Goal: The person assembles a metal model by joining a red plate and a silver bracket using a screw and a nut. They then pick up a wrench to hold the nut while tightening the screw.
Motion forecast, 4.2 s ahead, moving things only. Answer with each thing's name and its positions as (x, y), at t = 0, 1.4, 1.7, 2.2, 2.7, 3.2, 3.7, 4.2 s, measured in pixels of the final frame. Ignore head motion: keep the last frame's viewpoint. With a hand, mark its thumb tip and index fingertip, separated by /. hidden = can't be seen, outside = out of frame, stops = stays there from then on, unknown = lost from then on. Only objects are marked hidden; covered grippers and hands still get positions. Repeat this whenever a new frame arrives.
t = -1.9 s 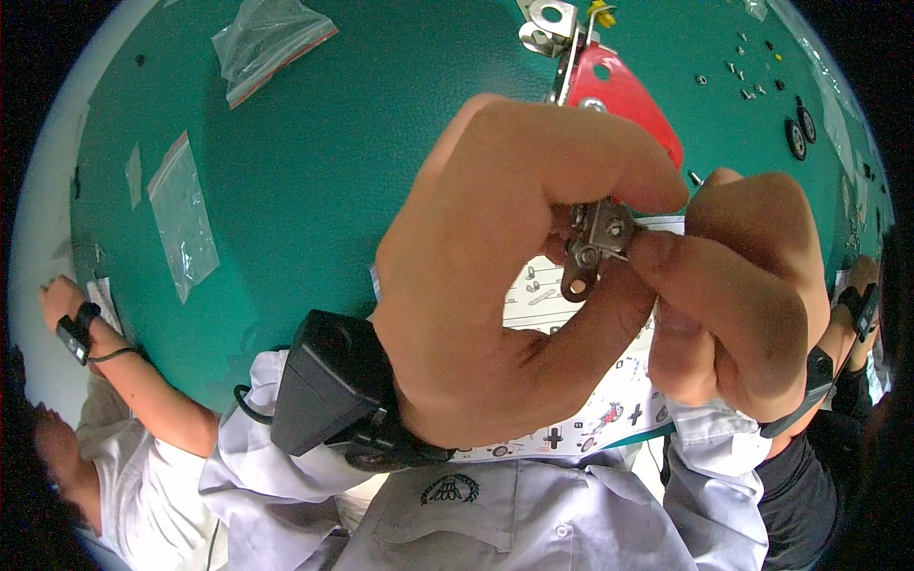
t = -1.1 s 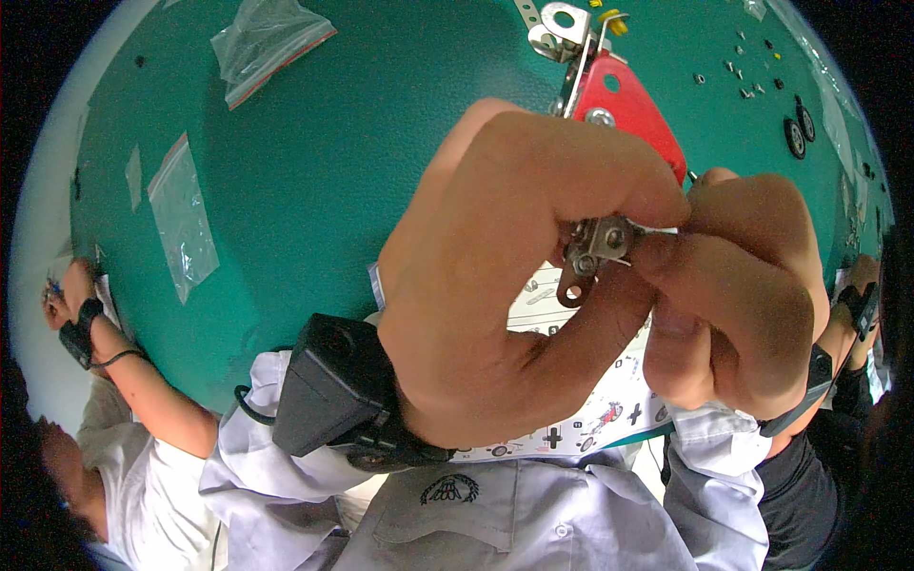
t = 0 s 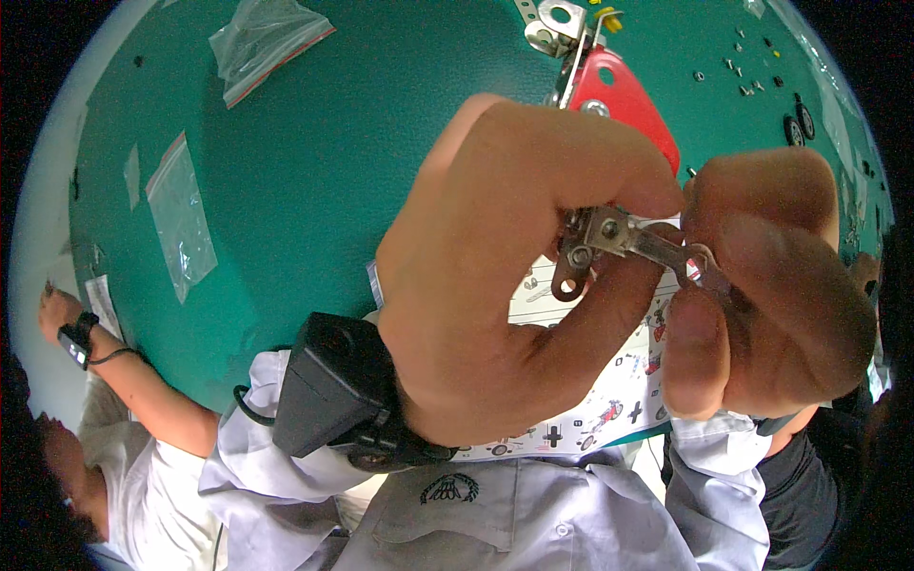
red and silver metal model assembly: (607, 107) (375, 39) (398, 39) (403, 41) (529, 125) (561, 81) (555, 78) (553, 75)
small silver wrench: (693, 264) (526, 54) (542, 70) (554, 75) (645, 188) (651, 213) (646, 207) (643, 201)
short red and silver strips with screw: hidden (549, 154) (548, 156) (596, 121) (711, 73) (662, 148) (737, 116) (693, 82)
left hand: (620, 232)/(654, 188) (457, 76)/outside (459, 88)/(403, 7) (491, 104)/(429, 4) (575, 180)/(540, 77) (573, 206)/(584, 121) (572, 204)/(570, 126) (613, 202)/(557, 109)
right hand: (677, 291)/(755, 208) (599, 151)/(590, 92) (594, 152)/(582, 70) (637, 131)/(640, 122) (755, 116)/(749, 86) (734, 193)/(729, 135) (770, 100)/(734, 51) (715, 62)/(674, 30)

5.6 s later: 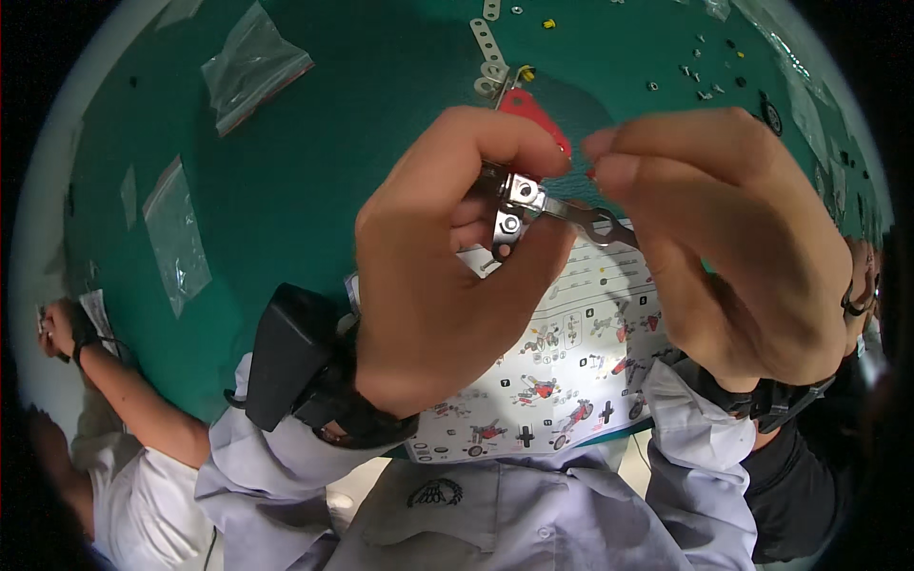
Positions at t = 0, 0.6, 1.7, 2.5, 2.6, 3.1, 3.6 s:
red and silver metal model assembly: (526, 117) (521, 182) (548, 201) (538, 204) (528, 202) (536, 189) (532, 201)
small silver wrench: (601, 226) (561, 214) (569, 216) hidden hidden hidden hidden
short red and silver strips with screw: (594, 173) (543, 183) (557, 194) (546, 198) (543, 199) (556, 196) (542, 185)
left hand: (557, 229)/(537, 152) (547, 237)/(530, 164) (566, 237)/(564, 194) (564, 236)/(556, 197) (559, 234)/(554, 197) (549, 231)/(565, 165) (504, 172)/(548, 143)
right hand: (667, 197)/(636, 160) (587, 194)/(561, 171) (614, 209)/(602, 205) (613, 242)/(587, 225) (608, 250)/(581, 226) (604, 236)/(588, 208) (590, 206)/(566, 195)

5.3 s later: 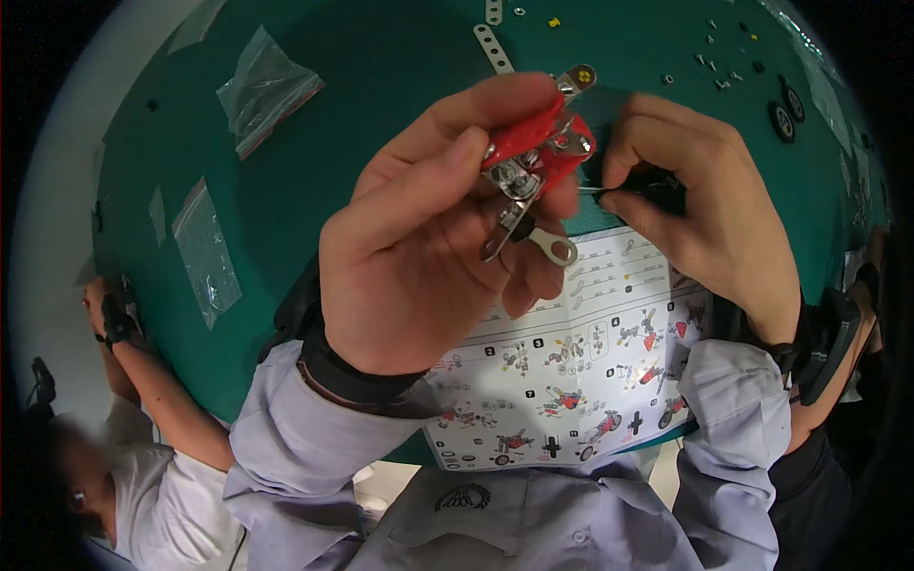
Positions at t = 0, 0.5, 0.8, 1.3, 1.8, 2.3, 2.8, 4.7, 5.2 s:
red and silver metal model assembly: (531, 154) (481, 127) (474, 115) (552, 149) (498, 106) (504, 107) (499, 94) hidden hidden
small silver wrench: (594, 190) (618, 166) (616, 166) (612, 165) (608, 164) (610, 167) (609, 164) hidden (622, 167)
short red and silver strips with screw: (520, 138) (477, 127) (462, 109) (528, 160) (515, 124) (522, 121) (515, 106) hidden hidden
left hand: (439, 124)/(523, 63) (391, 128)/(480, 52) (370, 115)/(456, 41) (463, 128)/(532, 90) (438, 136)/(459, 71) (459, 134)/(466, 64) (429, 115)/(420, 55) unknown
right hand: (632, 207)/(634, 174) (638, 189)/(642, 160) (580, 150)/(578, 109) (593, 143)/(583, 112) (616, 159)/(611, 146) (617, 163)/(612, 134) (603, 144)/(601, 115) (629, 159)/(623, 137) (628, 180)/(615, 160)

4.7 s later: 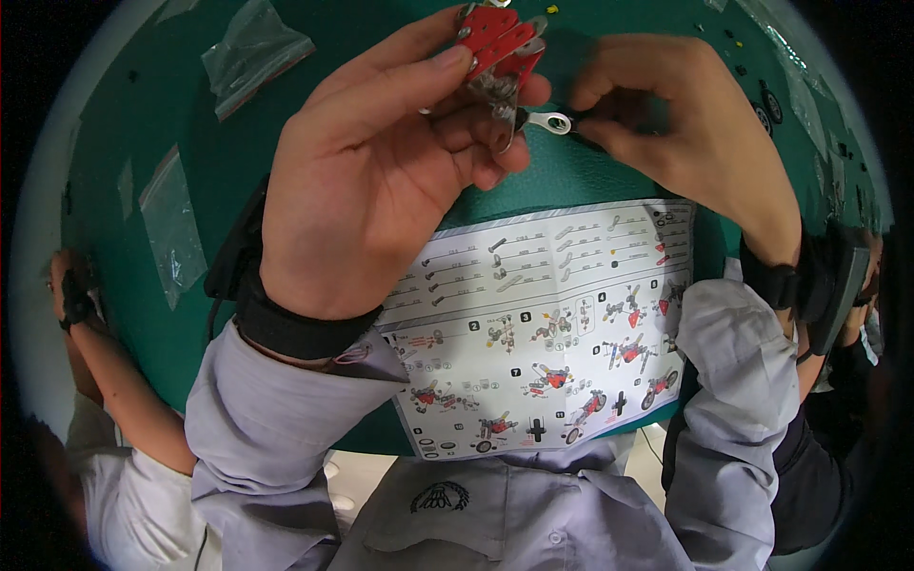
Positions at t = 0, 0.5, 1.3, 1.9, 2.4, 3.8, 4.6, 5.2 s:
red and silver metal model assembly: hidden hidden (486, 78) (495, 86) (507, 99) hidden hidden hidden
small silver wrench: hidden (596, 140) (590, 148) (599, 159) (591, 156) (563, 215) hidden hidden
short red and silver strips with screw: hidden hidden (484, 71) (497, 86) (503, 101) hidden hidden hidden
small silver nut: (552, 107) (552, 107) (552, 107) (555, 144) (553, 144) (516, 199) (515, 203) (534, 188)
right hand: (604, 132)/(598, 109) (603, 155)/(590, 132) (604, 160)/(579, 137) (611, 179)/(604, 148) (622, 172)/(619, 147) (614, 238)/(602, 215) (545, 204)/(543, 184) (560, 195)/(558, 186)

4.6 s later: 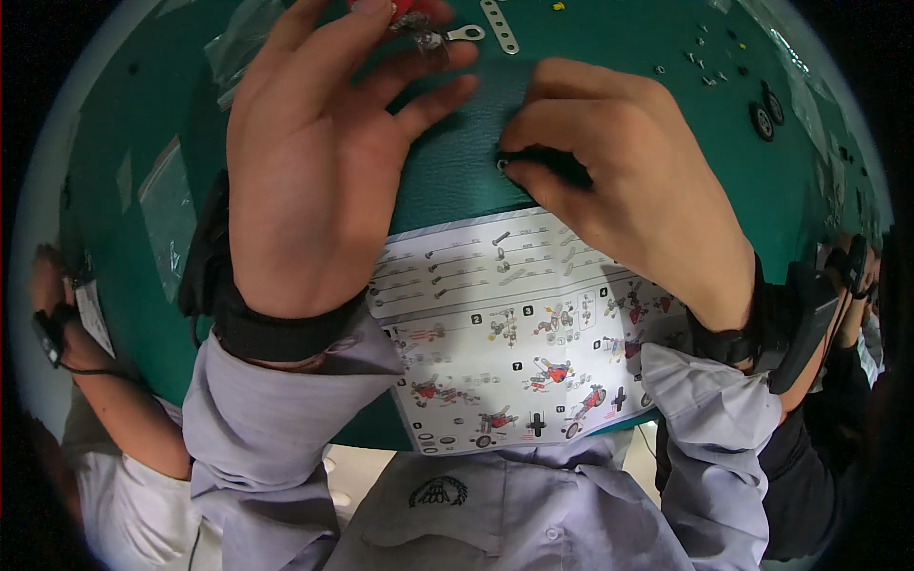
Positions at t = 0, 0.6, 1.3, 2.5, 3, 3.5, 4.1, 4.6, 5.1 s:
red and silver metal model assembly: hidden hidden hidden (421, 31) outside outside outside outside outside
small silver wrench: hidden hidden (598, 131) (591, 145) (568, 91) (571, 96) (565, 110) (527, 120) (523, 129)
small silver nut: (503, 166) (524, 150) (550, 132) (542, 149) (508, 101) (511, 104) (481, 128) (443, 144) (435, 153)
right hand: (537, 168)/(533, 144) (553, 158)/(551, 145) (593, 136)/(584, 116) (607, 159)/(594, 129) (610, 103)/(577, 55) (622, 96)/(611, 72) (626, 120)/(619, 90) (592, 124)/(585, 89) (630, 124)/(631, 96)

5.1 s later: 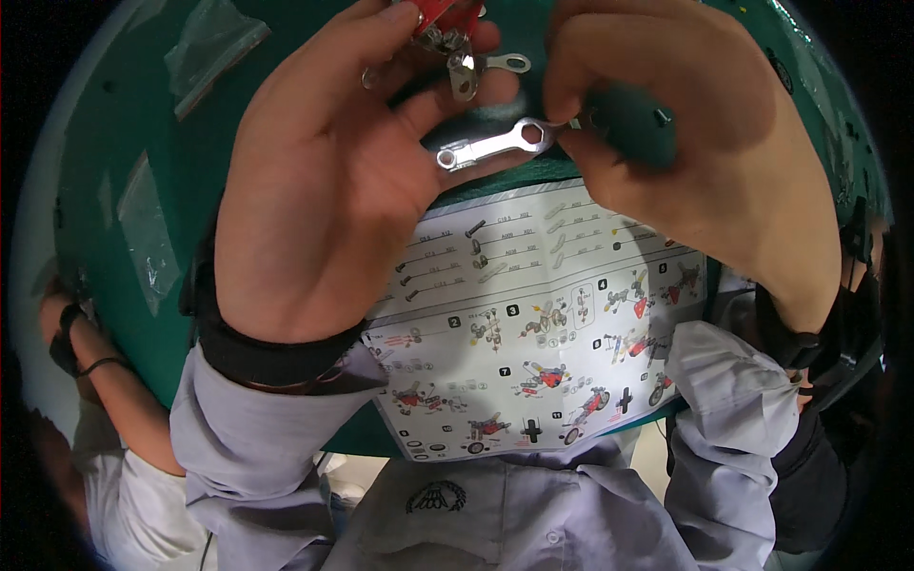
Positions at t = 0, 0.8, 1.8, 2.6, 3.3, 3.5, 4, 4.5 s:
red and silver metal model assembly: (446, 17) (452, 41) (478, 25) (455, 8) (408, 3) (431, 4) outside outside
small silver wrench: (531, 136) (536, 136) (559, 133) (550, 150) (578, 116) (599, 118) stops
short red and silver strips with screw: hidden hidden hidden (479, 5) (471, 5) (469, 6) (462, 6) (517, 29)
small silver nut: (447, 158) (449, 155) (473, 163) (464, 193) hidden hidden hidden hidden
left hand: (363, 46)/outside (367, 68)/(448, 30) (383, 62)/(461, 31) (385, 16)/outside (356, 41)/outside (346, 63)/(417, 6) outside (565, 181)/outside
right hand: (635, 131)/(636, 103) (692, 166)/(691, 141) (669, 144)/(654, 135) (568, 126)/(579, 125) (601, 99)/(614, 99) (583, 149)/(587, 126) (551, 236)/(554, 217) (661, 205)/(639, 142)

